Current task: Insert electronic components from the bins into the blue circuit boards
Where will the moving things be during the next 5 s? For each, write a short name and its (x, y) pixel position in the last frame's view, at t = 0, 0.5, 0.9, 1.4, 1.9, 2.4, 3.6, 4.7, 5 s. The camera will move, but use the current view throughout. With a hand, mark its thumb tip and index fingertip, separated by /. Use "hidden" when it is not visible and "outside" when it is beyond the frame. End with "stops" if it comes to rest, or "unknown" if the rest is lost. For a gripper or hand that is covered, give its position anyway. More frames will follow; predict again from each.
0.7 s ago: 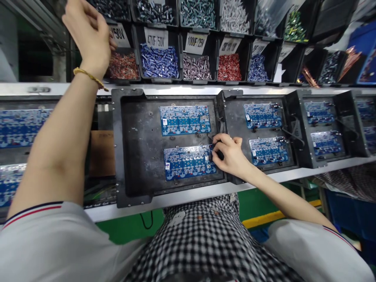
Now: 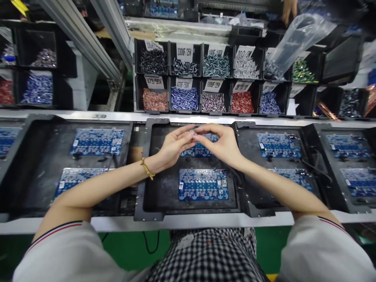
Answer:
black tray with two blue circuit boards: (191, 168) (191, 168) (191, 168) (191, 168) (191, 168) (191, 168) (191, 168) (231, 165) (239, 165)
handful of blue capacitors: hidden hidden hidden hidden hidden hidden (184, 79) (261, 161) (269, 164)
left hand: (196, 134)/(195, 127) (192, 133)/(194, 129) (192, 131)/(194, 128) (157, 84)/(156, 85) unknown
right hand: (197, 134)/(195, 132) (193, 133)/(191, 131) (193, 134)/(190, 137) (192, 128)/(193, 132) (187, 130)/(188, 134) (187, 134)/(187, 137) (185, 170)/(187, 172) (280, 193)/(288, 203) (285, 161)/(280, 162)

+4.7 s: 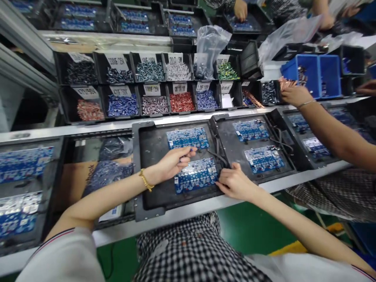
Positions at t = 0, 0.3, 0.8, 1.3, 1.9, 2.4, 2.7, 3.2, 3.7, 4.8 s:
handful of blue capacitors: (189, 153) (193, 154) (179, 168) (179, 159) (183, 160) (187, 158) (185, 159) (189, 163) (186, 164) (178, 175)
left hand: (190, 148)/(195, 150) (199, 142)/(202, 152) (185, 159)/(188, 165) (181, 156)/(185, 155) (186, 153)/(189, 154) (190, 154)/(194, 154) (188, 151)/(193, 155) (195, 152)/(197, 160) (189, 156)/(194, 161) (182, 167)/(185, 174)
right hand: (216, 179)/(224, 187) (202, 149)/(202, 151) (181, 144)/(183, 146) (181, 145)/(183, 147) (189, 147)/(190, 149) (193, 143)/(193, 145) (192, 145)/(192, 147) (203, 141)/(203, 144) (200, 144)/(203, 147) (187, 178)/(188, 177)

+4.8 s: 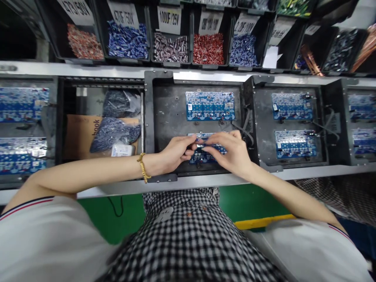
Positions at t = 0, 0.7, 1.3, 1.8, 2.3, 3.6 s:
handful of blue capacitors: (193, 144) (202, 142) hidden hidden hidden hidden
small bunch of dark capacitors: hidden hidden hidden hidden (174, 14) (224, 144)
left hand: (198, 136)/(201, 145) (207, 136)/(212, 141) (202, 111)/(203, 124) (181, 59)/(175, 54) (208, 4)/(206, 44) (232, 139)/(233, 143)
right hand: (202, 150)/(203, 148) (215, 154)/(218, 155) (223, 143)/(223, 144) (227, 152)/(230, 155) (227, 152)/(231, 156) (235, 135)/(233, 136)

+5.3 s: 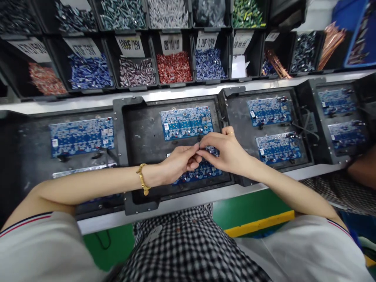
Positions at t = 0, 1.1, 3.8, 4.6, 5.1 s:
small bunch of dark capacitors: (196, 154) (183, 107) (181, 118) (194, 132) (195, 127)
left hand: (202, 140)/(201, 156) (188, 92)/(187, 117) (187, 112)/(187, 107) (194, 125)/(201, 126) (197, 123)/(204, 119)
right hand: (201, 148)/(202, 149) (194, 105)/(193, 109) (181, 109)/(182, 113) (206, 105)/(203, 110) (206, 104)/(204, 110)

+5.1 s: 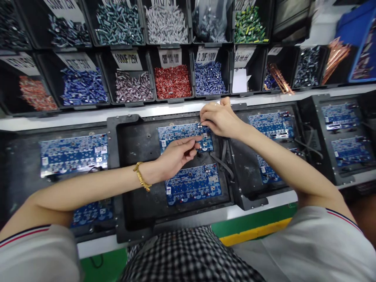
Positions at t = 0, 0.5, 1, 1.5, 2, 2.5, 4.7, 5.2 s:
small bunch of dark capacitors: (194, 146) (192, 147) (196, 150) (197, 181) (197, 177) hidden hidden hidden
few black electrolytic capacitors: hidden hidden hidden hidden hidden hidden (101, 36) (179, 147)
left hand: (195, 143)/(203, 139) (194, 140)/(201, 142) (198, 140)/(201, 151) (202, 178)/(204, 183) (203, 169)/(204, 179) (198, 180)/(207, 180) (82, 2)/(109, 15) (181, 136)/(186, 148)
right hand: (205, 121)/(204, 126) (204, 121)/(203, 126) (200, 147)/(201, 148) (214, 165)/(211, 168) (215, 165)/(213, 171) (214, 165)/(212, 168) (206, 120)/(203, 124) (204, 119)/(204, 123)

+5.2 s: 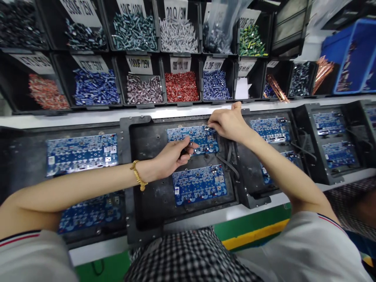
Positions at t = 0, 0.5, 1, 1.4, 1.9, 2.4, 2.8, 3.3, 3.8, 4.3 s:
few black electrolytic capacitors: (189, 147) (193, 158) (192, 156) (187, 159) (186, 157) (186, 155) (188, 157) (186, 158) (173, 164) (167, 174)
left hand: (191, 138)/(197, 148) (198, 152)/(204, 155) (193, 152)/(200, 153) (187, 155)/(194, 160) (186, 152)/(192, 159) (187, 150)/(193, 158) (188, 151)/(195, 159) (187, 154)/(194, 160) (174, 157)/(176, 165) (170, 169)/(175, 172)
right hand: (211, 122)/(211, 126) (209, 141)/(208, 142) (215, 131)/(213, 130) (214, 131)/(214, 130) (215, 130)/(215, 130) (214, 131)/(214, 131) (215, 130)/(215, 131) (215, 131)/(212, 130) (177, 160)/(177, 160) (174, 149)/(175, 149)

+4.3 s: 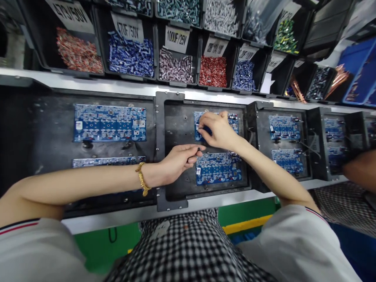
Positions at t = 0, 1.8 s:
right hand: (201, 131)/(201, 132) (217, 168)/(218, 167)

